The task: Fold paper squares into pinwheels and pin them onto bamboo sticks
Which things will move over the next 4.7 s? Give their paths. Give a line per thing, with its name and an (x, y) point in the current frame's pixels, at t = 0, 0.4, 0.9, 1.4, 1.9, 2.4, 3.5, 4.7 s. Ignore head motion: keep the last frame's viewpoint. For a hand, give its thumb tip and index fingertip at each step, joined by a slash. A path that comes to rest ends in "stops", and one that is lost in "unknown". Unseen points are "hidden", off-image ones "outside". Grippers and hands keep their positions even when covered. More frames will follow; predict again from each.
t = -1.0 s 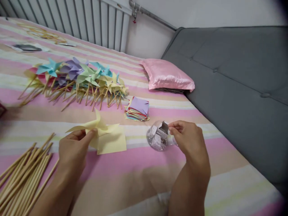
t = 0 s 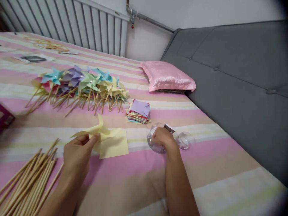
yellow paper pinwheel: (99, 131) (97, 134) (94, 136) (93, 136) (91, 136) (91, 136) (92, 135) (94, 135)
silver thumbtack: hidden hidden hidden hidden (141, 136) (122, 144) (133, 140) (132, 137)
left hand: (101, 135)/(98, 134) (99, 137)/(99, 140) (97, 138)/(94, 145) (94, 137)/(91, 145) (92, 137)/(91, 141) (91, 137)/(90, 142) (93, 137)/(91, 142) (94, 137)/(94, 140)
right hand: (155, 143)/(155, 142) (153, 146)/(156, 149) (153, 146)/(155, 149) (161, 141)/(160, 146) (142, 137)/(142, 137) (124, 141)/(120, 141) (134, 136)/(129, 139) (134, 133)/(129, 133)

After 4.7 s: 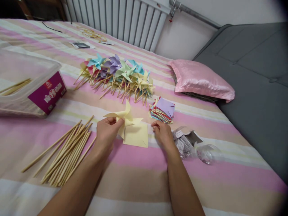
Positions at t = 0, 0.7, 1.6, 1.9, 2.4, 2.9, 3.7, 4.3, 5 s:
yellow paper pinwheel: (126, 118) (126, 117) (126, 117) (126, 117) (126, 118) (129, 120) (136, 122) stops
silver thumbtack: (153, 131) (153, 130) (154, 129) (154, 129) hidden hidden hidden (135, 127) (136, 128)
left hand: (125, 120)/(125, 122) (125, 120)/(125, 122) (126, 120)/(124, 123) (125, 120)/(125, 122) (126, 120)/(125, 122) (129, 121)/(127, 126) (136, 125)/(130, 133) (138, 127)/(136, 130) (136, 127)/(137, 130)
right hand: (156, 127)/(151, 126) (157, 128)/(151, 126) (157, 127)/(152, 127) (158, 128)/(153, 127) (156, 129)/(155, 132) (155, 130)/(153, 131) (137, 129)/(137, 129) (138, 128)/(138, 127) (138, 127)/(140, 128)

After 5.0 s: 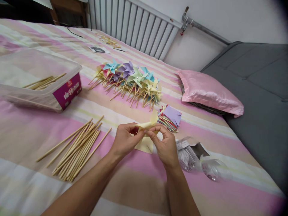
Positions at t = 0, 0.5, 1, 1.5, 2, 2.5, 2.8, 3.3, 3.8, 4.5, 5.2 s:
yellow paper pinwheel: (147, 127) (148, 127) (148, 128) (148, 129) (148, 129) (149, 131) (149, 132) (149, 133) (158, 130) (168, 205) (164, 202)
bamboo stick: (94, 152) (94, 152) (94, 152) (94, 152) (94, 152) (94, 152) (94, 152) (94, 152) (94, 152) (92, 157) (110, 200)
left hand: (146, 131)/(147, 134) (146, 130)/(145, 136) (147, 131)/(147, 136) (148, 132)/(149, 132) (147, 132)/(147, 137) (149, 134)/(151, 134) (152, 133)/(151, 137) (149, 135)/(148, 139) (141, 125)/(141, 128) (96, 155)/(101, 153) (105, 214)/(116, 192)
right hand: (149, 131)/(150, 132) (149, 131)/(151, 124) (149, 132)/(147, 130) (149, 132)/(147, 129) (149, 132)/(147, 129) (150, 132)/(148, 127) (150, 131)/(148, 127) (151, 135)/(148, 131) (156, 133)/(157, 127) (168, 211)/(167, 198) (163, 209)/(165, 202)

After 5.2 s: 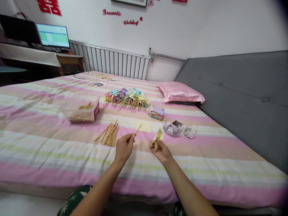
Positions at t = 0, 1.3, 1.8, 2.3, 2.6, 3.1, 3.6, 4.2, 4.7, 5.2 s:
yellow paper pinwheel: (157, 139) (149, 147) stops
bamboo stick: (135, 133) (141, 143) (142, 144) stops
left hand: (134, 135)/(136, 135) (138, 143)/(139, 145) stops
right hand: (157, 140)/(158, 139) (155, 144)/(150, 145) (154, 145)/(150, 145) (155, 145)/(151, 145) stops

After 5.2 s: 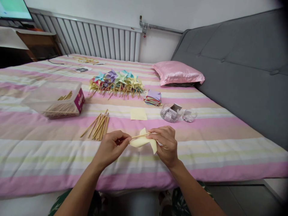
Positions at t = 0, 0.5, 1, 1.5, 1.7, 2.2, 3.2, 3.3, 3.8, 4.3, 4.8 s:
yellow paper pinwheel: (145, 140) (145, 140) (145, 141) (145, 141) (145, 142) (145, 142) (148, 140) (149, 139) (148, 124) (157, 127) (158, 127)
bamboo stick: (136, 137) (136, 137) (135, 138) (135, 138) (135, 139) (135, 139) (136, 141) (136, 141) (137, 137) (148, 143) (148, 148)
left hand: (130, 140)/(131, 141) (129, 140)/(131, 142) (130, 140)/(131, 143) (130, 140)/(131, 143) (129, 141)/(131, 143) (130, 140)/(131, 144) (134, 142)/(134, 146) (135, 142)/(135, 146) (138, 139)/(138, 139) (150, 145)/(152, 144) (152, 148)/(154, 148)
right hand: (152, 136)/(147, 138) (153, 136)/(147, 137) (153, 136)/(148, 138) (153, 137)/(150, 139) (153, 137)/(150, 139) (153, 137)/(151, 140) (154, 137)/(155, 136) (153, 136)/(155, 134) (159, 129)/(159, 123) (158, 129)/(156, 126) (159, 128)/(157, 126)

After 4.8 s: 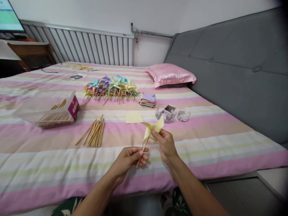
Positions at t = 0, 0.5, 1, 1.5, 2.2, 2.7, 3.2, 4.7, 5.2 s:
yellow paper pinwheel: (152, 130) (152, 130) (151, 131) (147, 126) (141, 123) (146, 126) (149, 129) stops
bamboo stick: (143, 151) (144, 150) (143, 150) (140, 146) (137, 143) (139, 144) (141, 148) stops
silver thumbtack: hidden hidden (151, 132) (147, 127) (141, 123) (146, 126) (150, 130) stops
left hand: (146, 151)/(149, 151) (148, 153)/(149, 157) (146, 153)/(147, 157) (143, 149)/(144, 152) (140, 146)/(142, 148) (142, 147)/(143, 150) (144, 150)/(145, 154) (146, 152)/(147, 156) (144, 151)/(145, 154)
right hand: (152, 130)/(150, 128) (151, 131)/(150, 130) (166, 124)/(161, 115) (164, 128)/(155, 123) (163, 130)/(158, 120) (159, 131)/(152, 126) (153, 129)/(151, 127) (151, 131)/(151, 128) (158, 125)/(154, 123)

